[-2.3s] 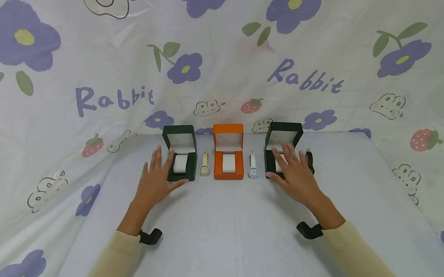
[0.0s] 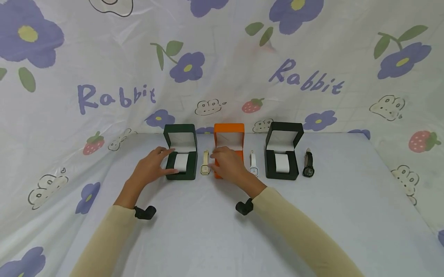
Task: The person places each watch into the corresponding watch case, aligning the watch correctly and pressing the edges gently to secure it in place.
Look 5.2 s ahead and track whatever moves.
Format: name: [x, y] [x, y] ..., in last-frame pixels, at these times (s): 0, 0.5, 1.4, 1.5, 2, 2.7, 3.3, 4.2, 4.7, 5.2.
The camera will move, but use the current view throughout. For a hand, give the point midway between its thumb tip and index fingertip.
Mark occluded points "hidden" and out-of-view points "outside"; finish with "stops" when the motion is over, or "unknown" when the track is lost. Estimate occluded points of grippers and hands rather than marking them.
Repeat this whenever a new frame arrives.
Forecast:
cream-strapped gold watch: [205, 166] [205, 166] [204, 165] [203, 165] [202, 163] [200, 163] [201, 164] [207, 163] [212, 166] [218, 169]
right hand: [214, 160] [211, 160] [210, 166] [210, 165] [208, 164] [207, 166] [207, 167] [212, 166] [216, 168] [222, 170]

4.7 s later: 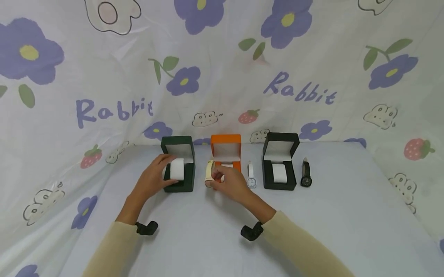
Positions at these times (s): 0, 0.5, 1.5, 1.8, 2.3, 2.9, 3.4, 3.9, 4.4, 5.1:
cream-strapped gold watch: [209, 176] [216, 179] [230, 179] [232, 180] [232, 179] [231, 178] [229, 178] [230, 177] [228, 176] [226, 177]
white watch cushion: [177, 169] [179, 168] [202, 176] [211, 179] [217, 183] [220, 182] stops
left hand: [184, 167] [186, 166] [207, 173] [215, 175] [221, 178] [223, 177] stops
right hand: [214, 178] [219, 180] [233, 177] [234, 175] [235, 172] [234, 174] [233, 175] [233, 177] stops

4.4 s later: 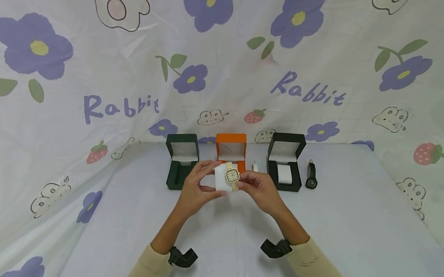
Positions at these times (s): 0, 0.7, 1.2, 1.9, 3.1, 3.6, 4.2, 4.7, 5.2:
cream-strapped gold watch: [232, 175] [230, 176] [232, 178] [235, 180] [238, 183] [237, 183] stops
white watch cushion: [224, 178] [224, 178] [225, 180] [227, 181] [232, 185] stops

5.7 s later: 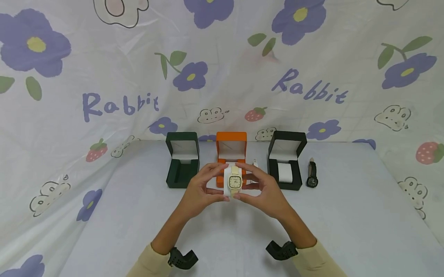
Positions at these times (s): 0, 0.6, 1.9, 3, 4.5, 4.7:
cream-strapped gold watch: [234, 182] [234, 182] [233, 182] [229, 182] [202, 174] [198, 171]
white watch cushion: [232, 182] [233, 182] [233, 183] [229, 183] [201, 177] [198, 174]
left hand: [232, 177] [232, 177] [232, 178] [229, 179] [204, 173] [201, 171]
right hand: [238, 176] [237, 176] [236, 174] [235, 180] [211, 173] [209, 172]

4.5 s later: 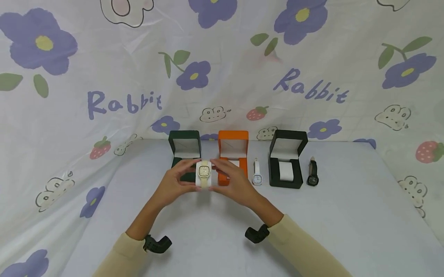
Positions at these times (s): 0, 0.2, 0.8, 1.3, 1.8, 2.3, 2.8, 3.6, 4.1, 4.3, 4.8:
cream-strapped gold watch: [204, 172] [201, 169] [194, 167] [190, 165] [186, 164] stops
white watch cushion: [203, 175] [201, 172] [193, 171] [189, 169] [186, 167] stops
left hand: [206, 171] [203, 169] [196, 167] [194, 166] [190, 163] stops
right hand: [213, 171] [211, 170] [204, 167] [202, 166] [198, 164] stops

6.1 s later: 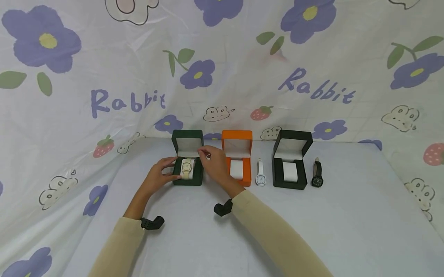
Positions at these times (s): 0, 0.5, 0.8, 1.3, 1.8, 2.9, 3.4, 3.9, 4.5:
right hand: [204, 149] [207, 139] [207, 134] [201, 133] [201, 136] [199, 141] [197, 146] [197, 150] [196, 154]

